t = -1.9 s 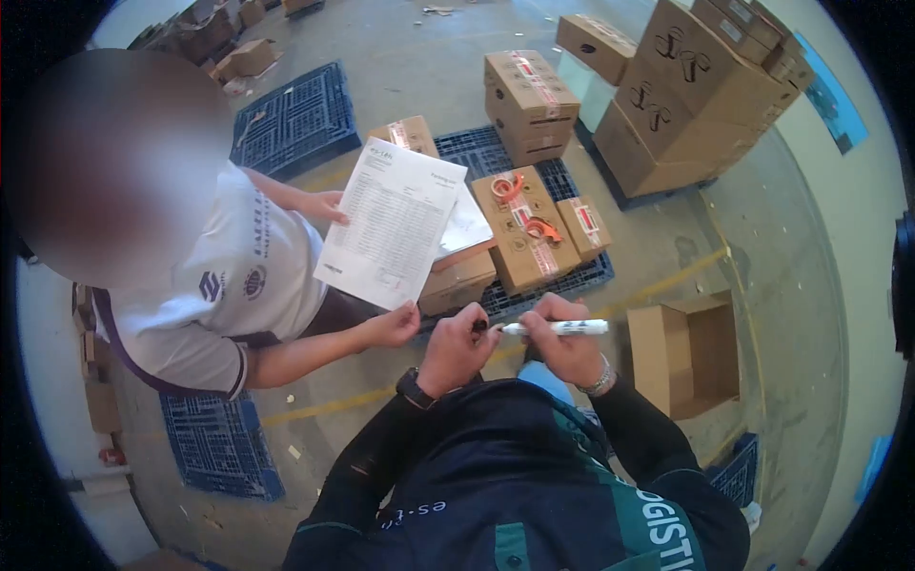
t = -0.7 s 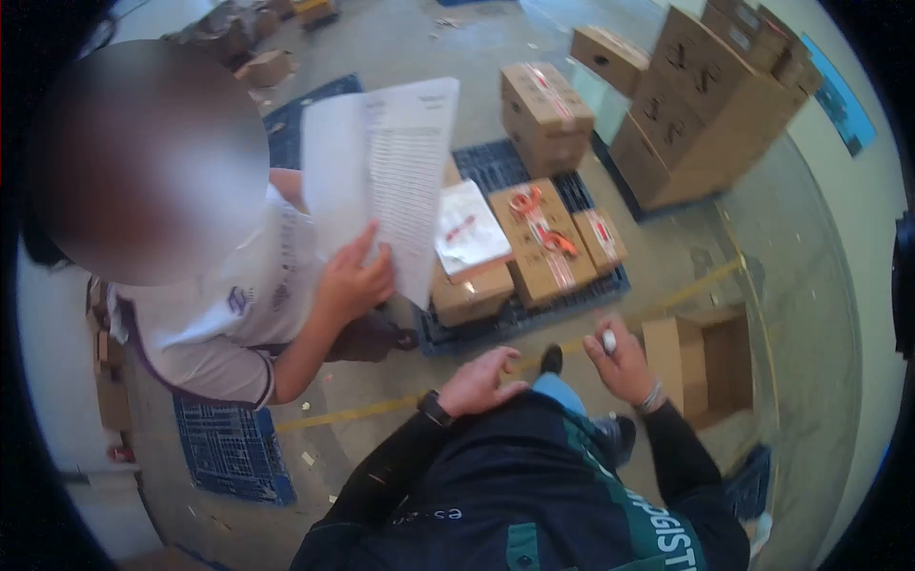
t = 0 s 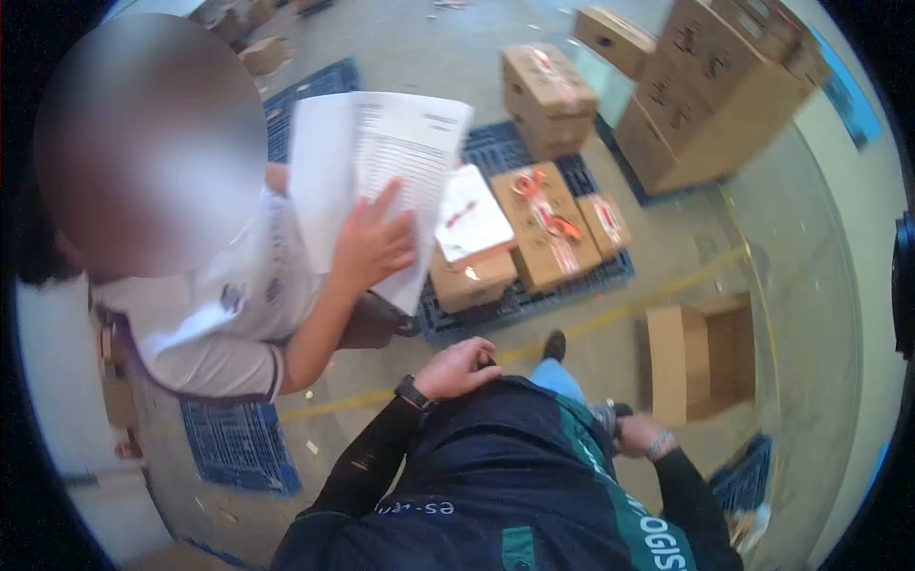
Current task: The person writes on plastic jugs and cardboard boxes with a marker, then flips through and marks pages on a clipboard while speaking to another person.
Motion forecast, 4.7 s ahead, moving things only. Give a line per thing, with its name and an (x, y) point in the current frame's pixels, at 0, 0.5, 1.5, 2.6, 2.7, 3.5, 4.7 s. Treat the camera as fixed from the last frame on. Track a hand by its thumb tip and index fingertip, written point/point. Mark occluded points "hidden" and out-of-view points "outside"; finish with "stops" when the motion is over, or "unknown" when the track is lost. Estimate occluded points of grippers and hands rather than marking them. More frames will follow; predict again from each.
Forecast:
left hand: (497, 372)/(488, 350) (485, 380)/(476, 363) (474, 419)/(474, 423) (495, 409)/(495, 409) (498, 410)/(499, 410) (526, 393)/(523, 395) (515, 405)/(521, 410)
right hand: (616, 445)/(624, 435) (627, 443)/(631, 440) (632, 387)/(631, 358) (599, 180)/(580, 118) (598, 223)/(578, 176) (675, 295)/(670, 279) (644, 307)/(635, 290)

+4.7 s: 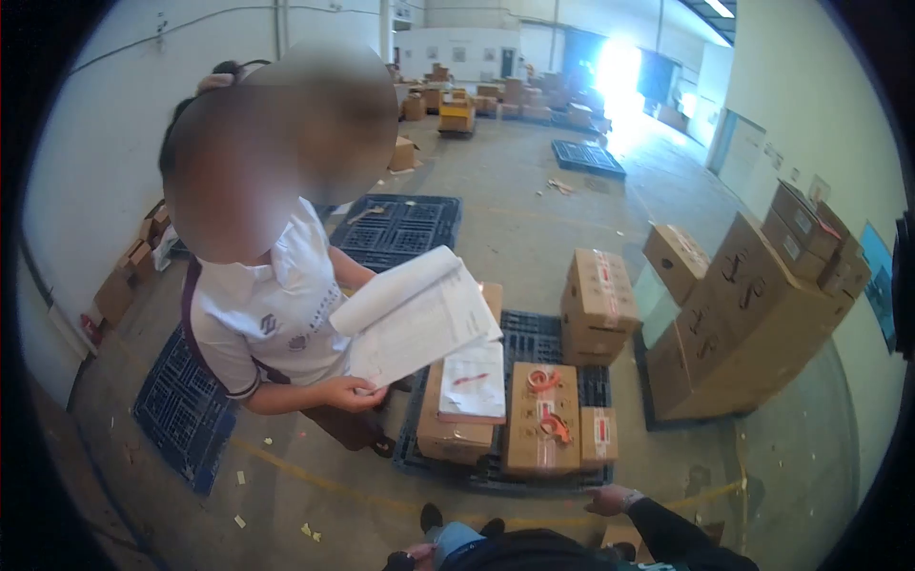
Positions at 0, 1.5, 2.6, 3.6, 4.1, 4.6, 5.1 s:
left hand: (433, 547)/(436, 554) (446, 527)/(441, 533) unknown
right hand: (584, 510)/(585, 494) (553, 535)/(553, 519) unknown

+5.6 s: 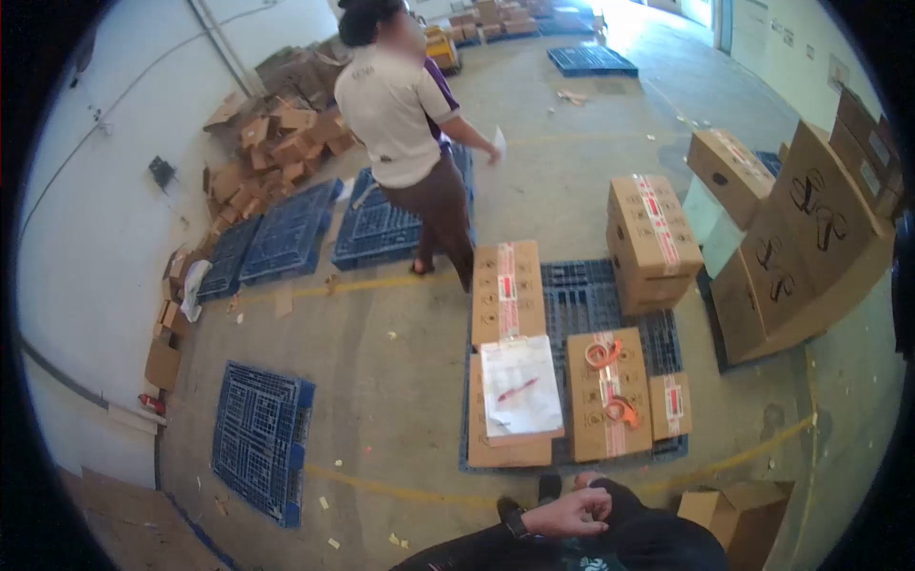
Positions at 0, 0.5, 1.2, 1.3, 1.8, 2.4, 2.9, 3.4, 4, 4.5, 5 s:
orange clipboard with papers: (520, 388) (520, 388) (507, 387) (498, 375) (372, 327) (336, 323) (324, 328) (317, 332) (305, 332) (308, 328) (302, 339)
red pen: (518, 388) (518, 388) (567, 344) (590, 341) (379, 395) (350, 398) (343, 408) (343, 416) (333, 421) (342, 437) (340, 437)
left hand: (605, 533)/(598, 520) (514, 463)/(502, 459) (484, 406)/(491, 406) (468, 402)/(478, 400) (331, 388)/(349, 372) (300, 402)/(315, 385) (289, 413)/(306, 395) (284, 419)/(300, 402) (273, 423)/(288, 403) (278, 423)/(293, 402) (264, 429)/(278, 403)
right hand: (570, 475)/(575, 471) (555, 412)/(554, 403) (553, 349)/(554, 352) (564, 344)/(565, 345) (341, 369)/(351, 376) (309, 370)/(328, 394) (299, 381)/(319, 405) (300, 387)/(319, 411) (287, 396)/(312, 420) (298, 405)/(320, 421) (287, 397)/(320, 429)

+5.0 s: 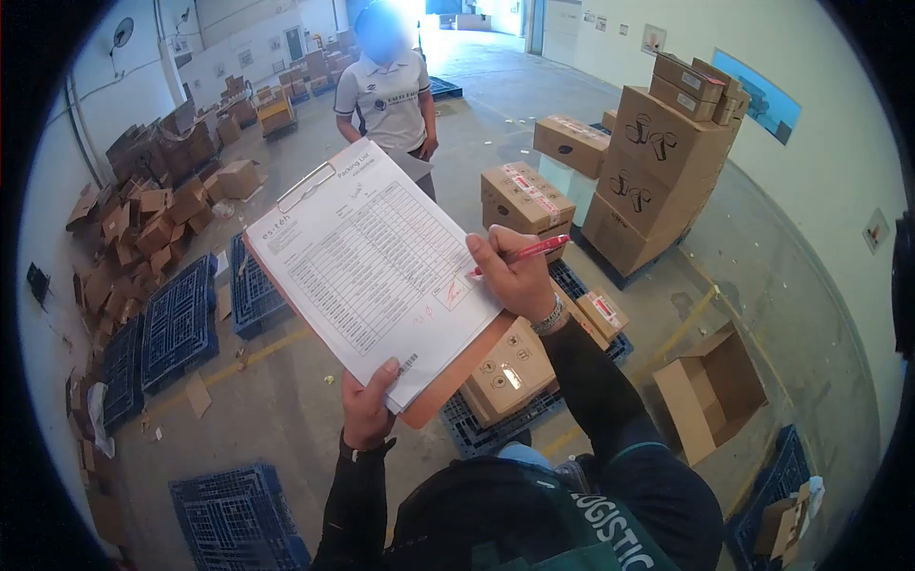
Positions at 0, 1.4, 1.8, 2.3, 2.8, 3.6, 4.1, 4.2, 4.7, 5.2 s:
orange clipboard with papers: (379, 274) (383, 268) (380, 296) (380, 334) (378, 332) (370, 334) stops
red pen: (522, 254) (536, 268) (523, 286) (515, 306) (518, 309) (511, 292) (473, 284) (471, 285) (476, 287) (503, 284)
left hand: (391, 365)/(390, 334) (389, 368)/(379, 333) (381, 366)/(367, 326) (174, 248)/(192, 230) (244, 304)/(253, 285) (329, 359)/(333, 339) (330, 363)/(337, 342) stops
right hand: (476, 240)/(498, 267) (500, 242)/(470, 252) (484, 265)/(455, 280) (469, 301)/(453, 305) (470, 303)/(455, 305) (466, 284)/(463, 299) (426, 302)/(458, 315) (428, 305)/(461, 316) (433, 301)/(465, 314) (463, 283)/(481, 304)

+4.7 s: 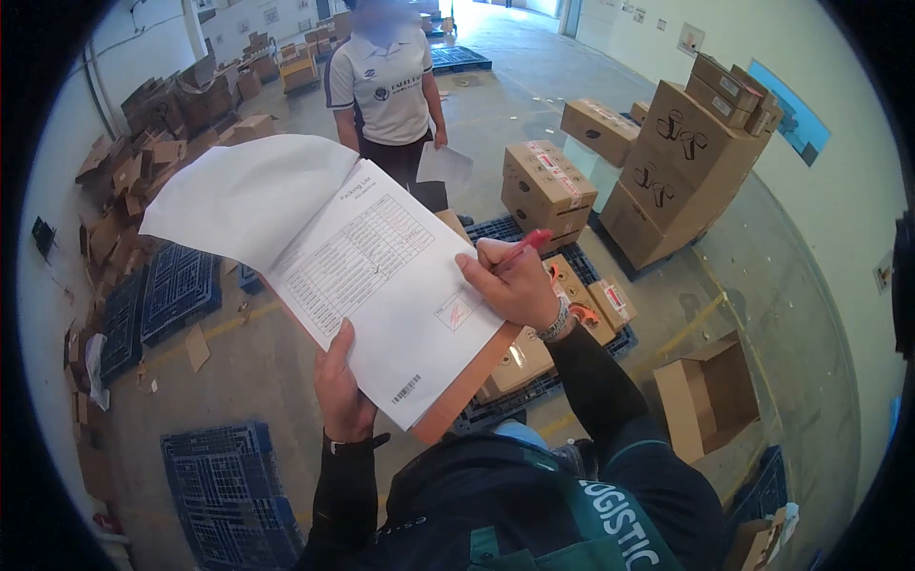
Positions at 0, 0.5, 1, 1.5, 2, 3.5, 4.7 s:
orange clipboard with papers: (392, 297) (389, 294) (362, 275) (374, 302) (399, 325) (394, 321) (407, 318)
red pen: (515, 253) (543, 253) (585, 243) (510, 301) (479, 317) (512, 338) (500, 351)
left hand: (346, 323)/(355, 299) (347, 325)/(353, 303) (338, 329)/(334, 319) (362, 333)/(347, 320) (357, 342)/(375, 333) (383, 347)/(373, 336) (391, 339)/(376, 332)
right hand: (467, 262)/(500, 280) (501, 247)/(517, 271) (568, 207)/(550, 200) (472, 310)/(491, 264) (455, 318)/(457, 304) (471, 352)/(472, 306) (474, 358)/(470, 329)

